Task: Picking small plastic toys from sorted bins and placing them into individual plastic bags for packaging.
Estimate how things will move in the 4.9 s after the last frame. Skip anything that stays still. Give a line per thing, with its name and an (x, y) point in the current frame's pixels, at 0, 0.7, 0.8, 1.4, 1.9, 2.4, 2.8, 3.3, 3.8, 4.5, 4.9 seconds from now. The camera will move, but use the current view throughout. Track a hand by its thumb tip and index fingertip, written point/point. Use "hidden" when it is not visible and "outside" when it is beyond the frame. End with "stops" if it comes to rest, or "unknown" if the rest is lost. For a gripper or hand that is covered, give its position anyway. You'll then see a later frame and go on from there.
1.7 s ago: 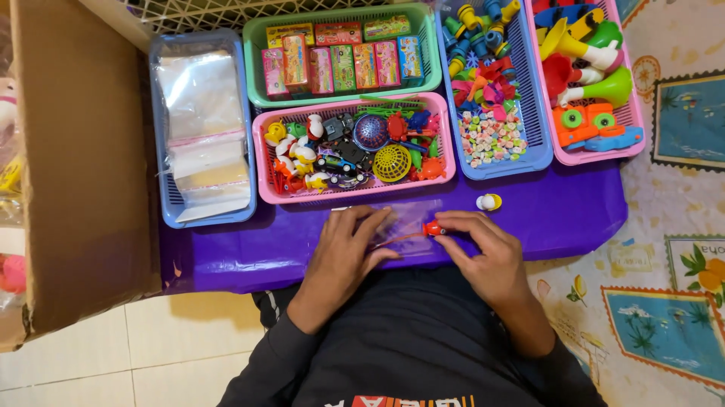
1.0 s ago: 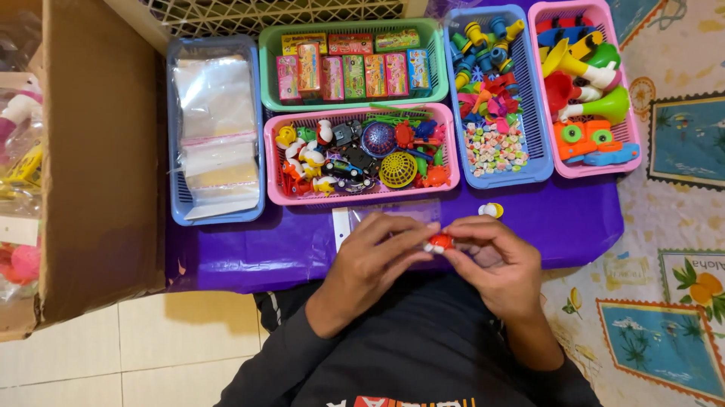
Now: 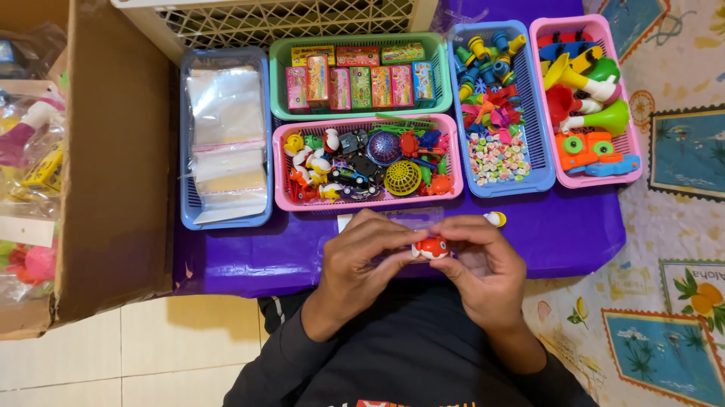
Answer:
red and white toy fish: (431, 248) (427, 247) (432, 247) (426, 251) (417, 254) (418, 250) (418, 248) (435, 246) (457, 236) (430, 232) (448, 237)
clear plastic bag with white header: (397, 219) (397, 219) (397, 219) (397, 219) (397, 219) (397, 219) (397, 219) (397, 219) (397, 219) (397, 219) (405, 235)
left hand: (424, 250)/(424, 231) (419, 250)/(435, 230) (426, 255)/(426, 220) (422, 259)/(421, 237) (411, 260)/(410, 242) (425, 268)/(416, 225) (421, 257)/(418, 232) (425, 262)/(429, 238) (396, 273)/(389, 216) (396, 269)/(389, 216) (418, 255)/(414, 232)
right hand: (434, 259)/(445, 232) (431, 268)/(440, 235) (426, 262)/(439, 232) (431, 268)/(438, 236) (421, 267)/(427, 248) (434, 258)/(431, 241) (432, 271)/(432, 235) (434, 253)/(439, 240) (460, 242)/(459, 230) (438, 237)/(440, 220) (453, 243)/(452, 230)

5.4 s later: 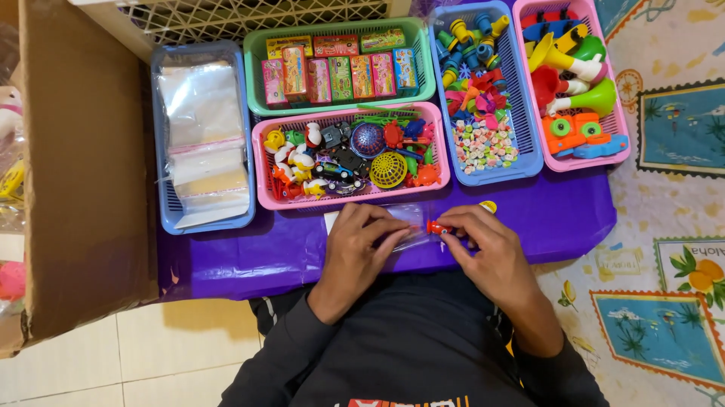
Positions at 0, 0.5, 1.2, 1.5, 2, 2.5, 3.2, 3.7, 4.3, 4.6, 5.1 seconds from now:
red and white toy fish: (436, 228) (415, 230) (383, 246) (383, 259) (387, 263) (375, 237) hidden hidden hidden hidden hidden
yellow and white toy fish: (487, 207) (487, 207) (487, 207) (487, 207) (487, 207) (487, 207) (423, 244) (431, 248) (437, 253) (434, 247) (443, 236)
clear plastic bag with white header: (394, 225) (393, 227) (379, 257) (381, 272) (392, 269) (399, 232) (359, 231) stops
left hand: (407, 230)/(407, 225) (409, 231)/(409, 225) (387, 263)/(372, 196) (387, 276)/(391, 225) (394, 275)/(397, 225) (382, 249)/(385, 213) (416, 253)/(415, 236) (426, 258)/(426, 233) (438, 259)/(439, 238) (430, 253)/(432, 218) (440, 244)/(430, 194)
right hand: (444, 234)/(438, 222) (427, 229)/(418, 231) (420, 265)/(413, 264) (415, 291)/(408, 279) (417, 283)/(400, 267) (481, 220)/(488, 193) (415, 256)/(434, 241) (426, 259)/(443, 243) (436, 262)/(450, 246) (435, 260)/(449, 242) (449, 248)/(459, 228)

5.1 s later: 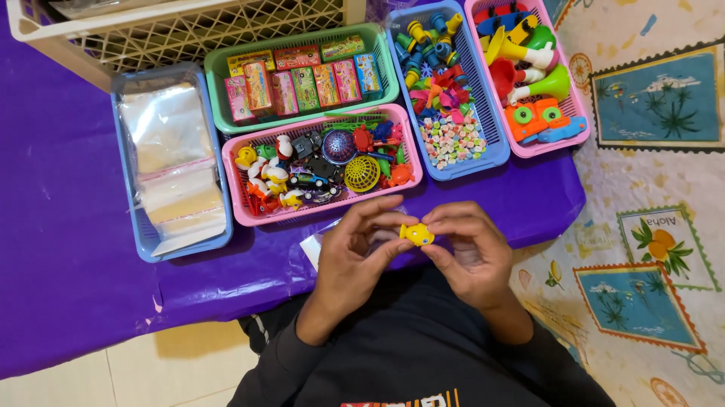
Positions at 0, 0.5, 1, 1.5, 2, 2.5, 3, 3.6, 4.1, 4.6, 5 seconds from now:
yellow and white toy fish: (417, 234) (417, 237) (421, 239) (425, 237) (451, 235) (468, 239) (455, 231) (450, 226) stops
left hand: (413, 242)/(399, 195) (412, 245)/(395, 193) (412, 244)/(393, 193) (418, 243)/(400, 198) (444, 237)/(434, 194) (460, 243)/(453, 199) (451, 237)/(445, 211) (447, 234)/(442, 211) (444, 230)/(439, 201) (447, 235)/(436, 197) (440, 226)/(438, 205)
right hand: (421, 245)/(430, 225) (420, 246)/(425, 226) (418, 255)/(427, 221) (420, 252)/(431, 219) (445, 248)/(463, 221) (466, 248)/(482, 225) (458, 244)/(467, 222) (452, 237)/(466, 214) (447, 238)/(462, 223) (457, 234)/(467, 214) (455, 237)/(459, 210)

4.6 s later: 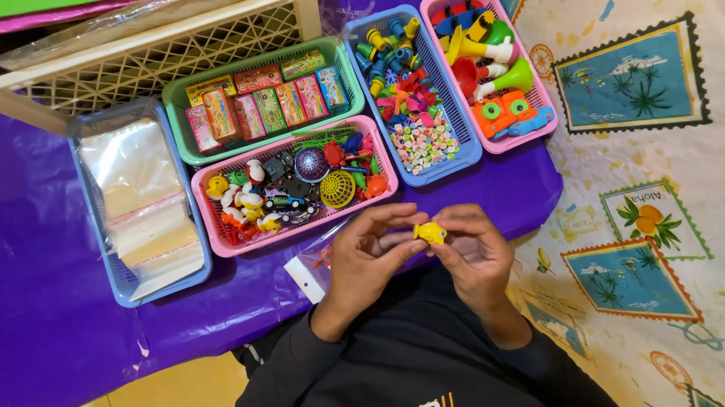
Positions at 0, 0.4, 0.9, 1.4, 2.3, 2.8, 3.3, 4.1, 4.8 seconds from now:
yellow and white toy fish: (431, 233) (425, 231) (427, 241) (425, 240) (419, 241) (419, 241) (414, 234) (380, 238) (353, 247)
clear plastic bag with white header: (321, 256) (321, 256) (321, 256) (321, 256) (321, 256) (321, 256) (321, 256) (347, 260) (346, 258)
left hand: (425, 245)/(411, 207) (417, 237)/(412, 215) (419, 241)/(418, 222) (418, 244)/(414, 220) (411, 242)/(404, 210) (413, 242)/(404, 208) (407, 237)/(404, 223) (346, 281)/(322, 243) (348, 277)/(325, 237)
right hand: (436, 242)/(443, 220) (435, 245)/(436, 217) (435, 248)/(435, 229) (450, 229)/(432, 223) (428, 247)/(427, 228) (430, 248)/(428, 231) (419, 239)/(415, 216) (381, 248)/(382, 235) (382, 254)/(360, 235)

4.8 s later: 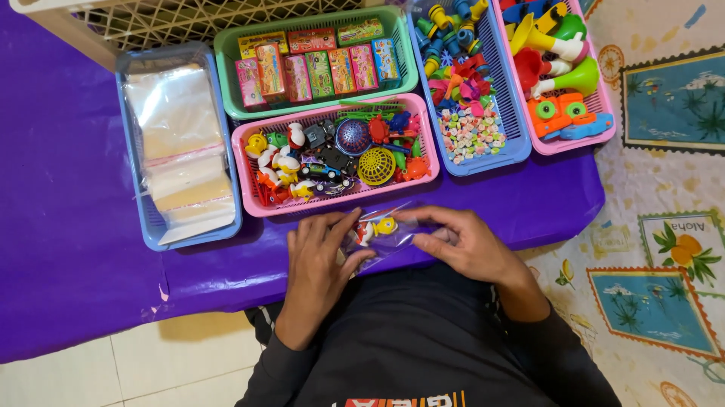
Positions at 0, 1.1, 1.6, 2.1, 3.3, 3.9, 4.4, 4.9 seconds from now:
red and white toy fish: (365, 232) (399, 248) (376, 248) (368, 244) (362, 267) (377, 265) (381, 266) (392, 273)
yellow and white toy fish: (385, 226) (418, 247) (400, 256) (394, 251) (379, 260) (395, 258) (397, 258) (409, 266)
clear plastic bag with white header: (378, 235) (417, 244) (393, 246) (388, 238) (367, 257) (383, 250) (385, 250) (392, 259)
left hand: (373, 255)/(358, 211) (419, 272)/(417, 216) (405, 268)/(399, 217) (390, 260)/(382, 216) (355, 231)/(357, 221) (367, 233)/(362, 221) (361, 232)/(353, 200) (378, 232)/(379, 225)
right hand: (415, 237)/(395, 215) (440, 247)/(418, 252) (412, 262)/(400, 256) (412, 239)/(404, 233) (404, 218)/(404, 223) (413, 220)/(415, 223) (413, 218)/(415, 219) (424, 227)/(424, 217)

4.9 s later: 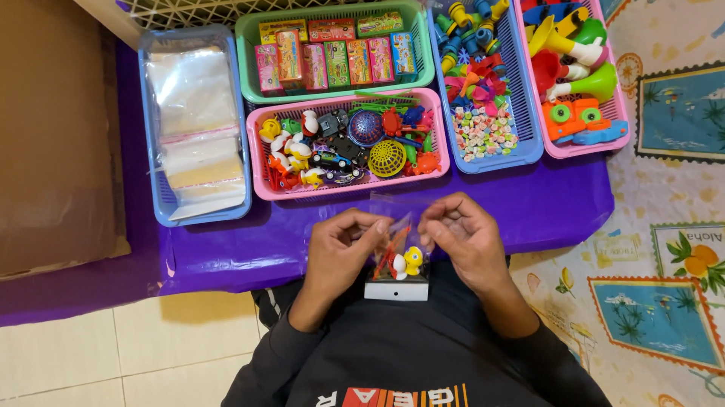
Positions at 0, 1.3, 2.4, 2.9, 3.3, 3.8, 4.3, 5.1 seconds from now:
red and white toy fish: (397, 266) (415, 271) stops
yellow and white toy fish: (413, 260) (430, 268) stops
clear plastic bag with white header: (398, 251) (420, 256) (413, 257) stops
thin clear adhesive backing strip: hidden hidden hidden hidden hidden (398, 223) (442, 204) (470, 94)
left hand: (385, 224)/(387, 217) (409, 232)/(394, 204) (400, 243)/(411, 237) (399, 249)/(406, 242) (398, 248)/(407, 242) (397, 249)/(404, 243) (396, 250)/(407, 241) (389, 248)/(411, 232)
right hand: (431, 223)/(431, 213) (446, 232)/(451, 211) (434, 224)/(431, 218) (394, 214)/(393, 215) (390, 214)/(398, 218) (394, 208)/(399, 210) (459, 186)/(463, 186) (467, 53)/(467, 57)

